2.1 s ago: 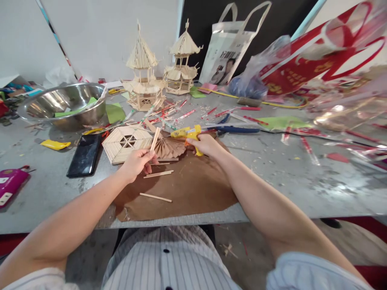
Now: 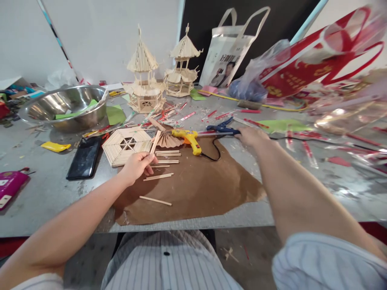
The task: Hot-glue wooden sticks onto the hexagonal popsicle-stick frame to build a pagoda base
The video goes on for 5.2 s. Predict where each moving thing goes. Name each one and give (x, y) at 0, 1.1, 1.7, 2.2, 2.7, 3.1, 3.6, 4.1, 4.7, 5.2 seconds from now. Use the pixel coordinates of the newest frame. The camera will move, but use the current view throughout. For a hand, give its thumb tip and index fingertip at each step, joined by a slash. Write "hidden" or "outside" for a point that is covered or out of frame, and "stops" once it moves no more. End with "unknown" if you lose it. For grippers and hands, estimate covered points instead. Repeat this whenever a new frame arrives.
yellow hot glue gun: (189, 138) (189, 138) (189, 138) (186, 139) (196, 127) (201, 125) (187, 144) (182, 150) (179, 153) (179, 153)
blue-handled pliers: (226, 129) (217, 121) (167, 118) (170, 122) stops
right hand: (235, 136)/(236, 135) (221, 131)/(226, 132) (178, 115)/(181, 113) (187, 145)/(195, 148) (192, 136)/(197, 137) (190, 140)/(192, 136) (180, 154)/(181, 149) (175, 161)/(177, 155) (174, 164)/(177, 158) (174, 164)/(178, 159)

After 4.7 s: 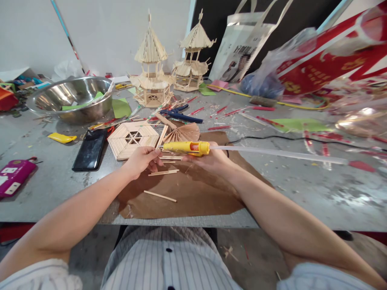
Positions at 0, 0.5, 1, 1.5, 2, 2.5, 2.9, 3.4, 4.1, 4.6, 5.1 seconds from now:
yellow hot glue gun: (189, 147) (188, 148) (190, 145) (193, 143) (195, 141) (196, 139) (198, 137) (200, 135) (202, 134) (207, 126) (201, 137)
right hand: (180, 160)/(184, 154) (181, 160)/(184, 155) (182, 157)/(182, 152) (183, 156)/(183, 148) (184, 154)/(185, 146) (186, 151)/(187, 143) (187, 149)/(188, 141) (188, 146)/(191, 140) (191, 145)/(193, 138) (198, 132)/(200, 136) (203, 132)/(212, 143)

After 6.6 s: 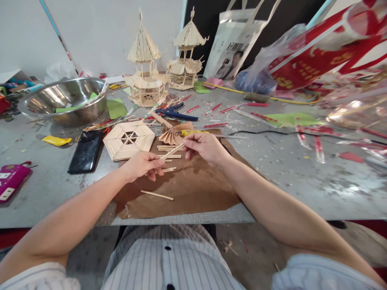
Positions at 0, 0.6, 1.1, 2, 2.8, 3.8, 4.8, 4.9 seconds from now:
left hand: (167, 162)/(164, 167) (164, 154)/(164, 162) (163, 155)/(162, 163) (162, 156)/(161, 163) (164, 158)/(162, 149) (159, 156)/(161, 152) stops
right hand: (180, 141)/(185, 145) (180, 141)/(184, 144) (180, 141)/(184, 144) (180, 143)/(183, 145) (180, 141)/(184, 144) (177, 144)/(182, 147) (177, 149)/(179, 146) (176, 151)/(178, 146)

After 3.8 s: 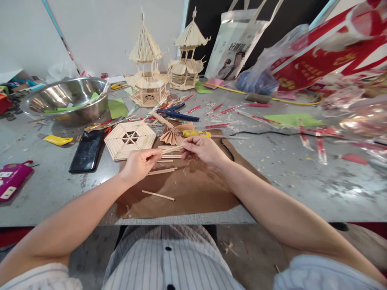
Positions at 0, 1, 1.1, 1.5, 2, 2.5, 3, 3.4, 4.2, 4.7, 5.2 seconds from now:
right hand: (178, 145)/(183, 147) (178, 149)/(180, 146) (178, 151)/(179, 146) (181, 149)/(179, 148) (180, 150)/(179, 150) (182, 148)/(180, 147) (181, 149)/(179, 147) (181, 153)/(178, 150) (183, 160)/(182, 154) (182, 156)/(178, 149) (180, 153)/(176, 152)

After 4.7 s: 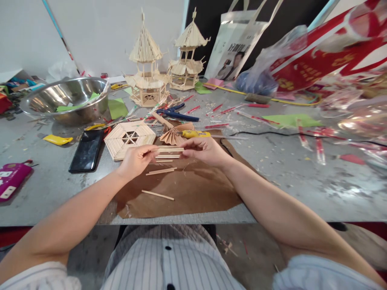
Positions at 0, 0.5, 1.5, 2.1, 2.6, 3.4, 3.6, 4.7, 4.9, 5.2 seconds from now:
yellow hot glue gun: (197, 135) (197, 135) (197, 135) (197, 135) (197, 135) (197, 138) (196, 137) (201, 124) (188, 137) (183, 143)
small bunch of thin wooden sticks: (170, 150) (170, 152) (169, 152) (169, 151) (168, 145) (159, 137) stops
left hand: (158, 153)/(160, 150) (159, 156)/(162, 152) (160, 157)/(162, 154) (162, 151)/(161, 158) (157, 149)/(157, 155) (146, 143)/(149, 145) stops
right hand: (181, 155)/(178, 149) (179, 153)/(175, 152) (180, 153)/(176, 153) (181, 151)/(176, 149) (187, 142)/(184, 138) (199, 147)/(206, 148) (200, 144)/(203, 144) (191, 140)/(195, 138) (182, 151)/(182, 142) (179, 155)/(180, 149)

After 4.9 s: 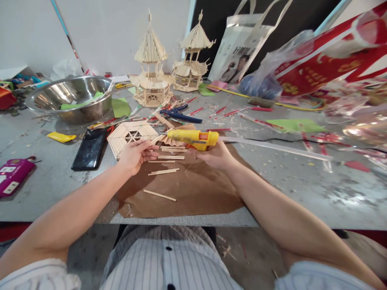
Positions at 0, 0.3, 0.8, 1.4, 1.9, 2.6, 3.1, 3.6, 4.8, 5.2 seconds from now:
yellow hot glue gun: (195, 138) (188, 144) (185, 147) (185, 146) (186, 146) (191, 142) (193, 138) (196, 136) (203, 129) (205, 128)
right hand: (185, 152)/(185, 143) (182, 156)/(183, 150) (180, 158)/(180, 151) (181, 158)/(180, 152) (181, 156)/(181, 152) (185, 152)/(187, 148) (186, 150)/(187, 143) (188, 147)/(191, 140) (194, 140)/(196, 135) (197, 138)/(202, 141)

